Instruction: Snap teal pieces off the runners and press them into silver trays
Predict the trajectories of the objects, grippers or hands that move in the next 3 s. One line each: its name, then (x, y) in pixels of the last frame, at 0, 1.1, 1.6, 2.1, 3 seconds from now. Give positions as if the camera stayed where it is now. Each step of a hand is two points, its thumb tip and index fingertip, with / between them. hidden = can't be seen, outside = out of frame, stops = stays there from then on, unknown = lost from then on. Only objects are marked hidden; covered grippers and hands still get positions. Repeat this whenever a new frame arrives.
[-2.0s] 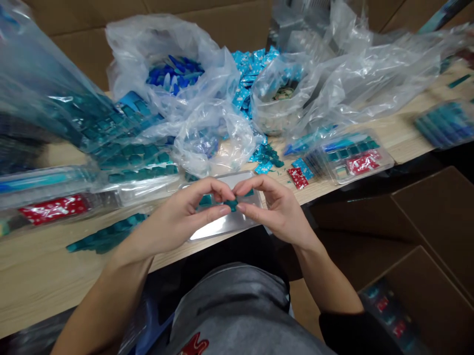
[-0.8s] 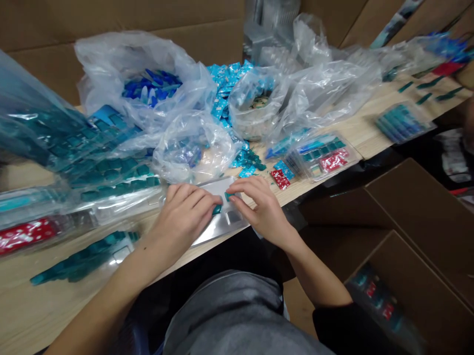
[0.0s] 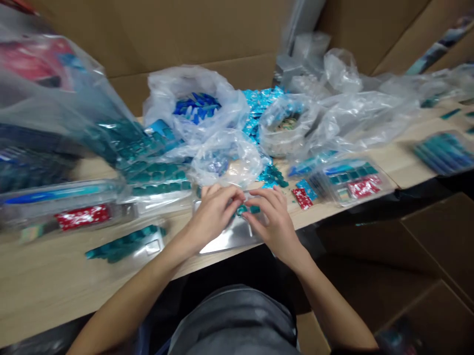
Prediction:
black smartphone: (163, 135) (163, 135) (163, 135) (159, 127) (172, 121)
left hand: (239, 200)/(243, 203) (138, 140)/(142, 140) (170, 150)/(157, 144) (175, 168)/(164, 158) (175, 165)/(168, 158)
right hand: (243, 212)/(240, 206) (248, 199)/(241, 185) (201, 117)/(196, 120) (159, 136)/(159, 123) (182, 118)/(178, 117)

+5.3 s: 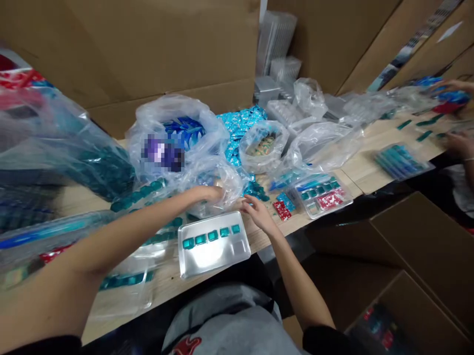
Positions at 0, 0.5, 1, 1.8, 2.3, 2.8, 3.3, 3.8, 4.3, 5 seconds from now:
clear tray with row of teal pieces: (141, 195) (141, 195) (141, 195) (141, 195) (141, 195) (138, 198) (134, 211) (30, 238) (58, 236) (56, 235)
kit tray with blue pen and red packet: (48, 247) (48, 247) (48, 247) (48, 247) (48, 247) (48, 247) (48, 247) (48, 247) (62, 242) (62, 244)
right hand: (241, 202)/(240, 197) (229, 205)/(231, 198) (235, 202)/(238, 199) (194, 169)/(192, 169) (192, 180)/(192, 170) (173, 191)/(170, 186) (149, 204)/(136, 181) (74, 221)/(67, 218) (79, 222)/(74, 211) (89, 218)/(88, 208)

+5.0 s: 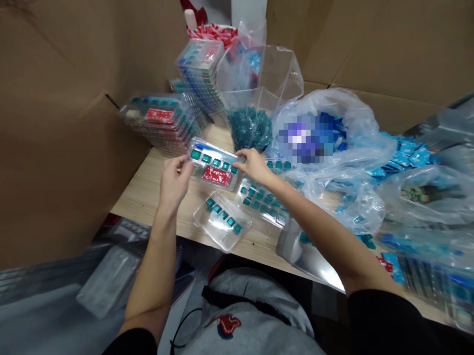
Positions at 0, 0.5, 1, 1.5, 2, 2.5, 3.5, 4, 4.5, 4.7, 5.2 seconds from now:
clear tray with row of teal pieces: (215, 164) (148, 160) (168, 189) (168, 189) (168, 189) (168, 189) (168, 189) hidden hidden hidden hidden
kit tray with blue pen and red packet: (216, 173) (153, 170) (170, 195) (170, 195) (170, 195) (170, 195) (170, 195) (170, 195) hidden hidden hidden
clear tray with row of teal pieces: hidden hidden (259, 195) (266, 191) (273, 190) (225, 157) (215, 163) (160, 159) (163, 185) stops
kit tray with blue pen and red packet: hidden (213, 166) (213, 166) (213, 166) (213, 166) (213, 166) (215, 171) (162, 168) (164, 192) stops
left hand: (192, 164)/(187, 158) (130, 168)/(130, 174) (151, 180)/(145, 173) (255, 195)/(263, 187) (235, 198)/(232, 197) (225, 186)/(214, 180) (193, 160)/(190, 160) (136, 156)/(140, 166) (151, 174)/(149, 185) (201, 184)/(201, 178) (242, 190)/(248, 187)
right hand: (234, 165)/(234, 157) (259, 166)/(256, 163) (261, 193)/(262, 197) (271, 192)/(266, 196) (294, 183)/(274, 170) (253, 173)/(246, 165) (234, 164)/(235, 159) (253, 174)/(246, 162) (263, 181)/(252, 180) (262, 181)/(256, 183) (284, 138)/(275, 140)

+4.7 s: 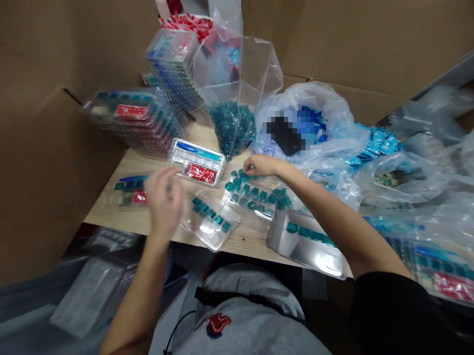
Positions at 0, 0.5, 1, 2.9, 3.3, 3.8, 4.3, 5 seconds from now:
clear tray with row of teal pieces: (241, 179) (250, 178) (196, 162) (136, 184) stops
clear tray with row of teal pieces: hidden hidden (251, 191) (249, 192) (245, 191) (244, 197) (216, 167) (197, 158)
left hand: (184, 183)/(183, 177) (227, 186)/(233, 183) (172, 169)/(161, 160) (112, 175)/(102, 166) (222, 196)/(228, 188) (246, 211)/(249, 214) (212, 189)/(199, 179) (179, 156)/(176, 154)
right hand: (248, 176)/(243, 178) (267, 131)/(258, 134) (216, 159)/(206, 151) (255, 190)/(252, 186) (253, 198)/(252, 195) (247, 196)/(246, 190) (233, 179)/(221, 167) (218, 163)/(218, 157)

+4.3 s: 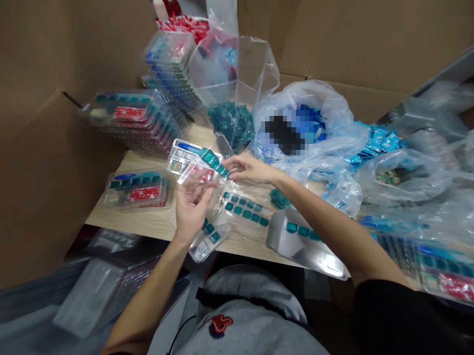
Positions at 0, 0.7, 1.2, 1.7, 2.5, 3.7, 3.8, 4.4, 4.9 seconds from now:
clear tray with row of teal pieces: (213, 166) (195, 158) (134, 166) (122, 182) (122, 182) (122, 182) (122, 182) hidden hidden
kit tray with blue pen and red packet: (191, 162) (198, 167) (138, 177) (125, 190) (125, 190) (125, 190) (125, 190) hidden hidden
clear tray with row of teal pieces: hidden hidden (201, 222) (201, 222) (195, 219) (200, 158) (200, 157) (115, 170) (115, 179)
kit tray with blue pen and red packet: hidden hidden (195, 163) (195, 163) (195, 163) (200, 167) (201, 164) (121, 181) (118, 187)
kit tray with blue pen and red packet: hidden hidden hidden hidden hidden hidden hidden (202, 157) (190, 162)
left hand: (210, 188)/(197, 179) (178, 156)/(174, 154) (109, 159)/(114, 167) (103, 169)/(94, 165) (191, 250)/(193, 252) (177, 153)/(173, 156) (178, 149)/(172, 150) (78, 166)/(76, 163) (149, 212)/(151, 208)
right hand: (231, 179)/(219, 166) (217, 163)/(217, 156) (225, 159)/(223, 156) (235, 181)/(232, 178) (221, 187)/(217, 185) (219, 161)/(219, 155) (220, 161)/(220, 155) (153, 164)/(153, 147) (189, 174)/(183, 174)

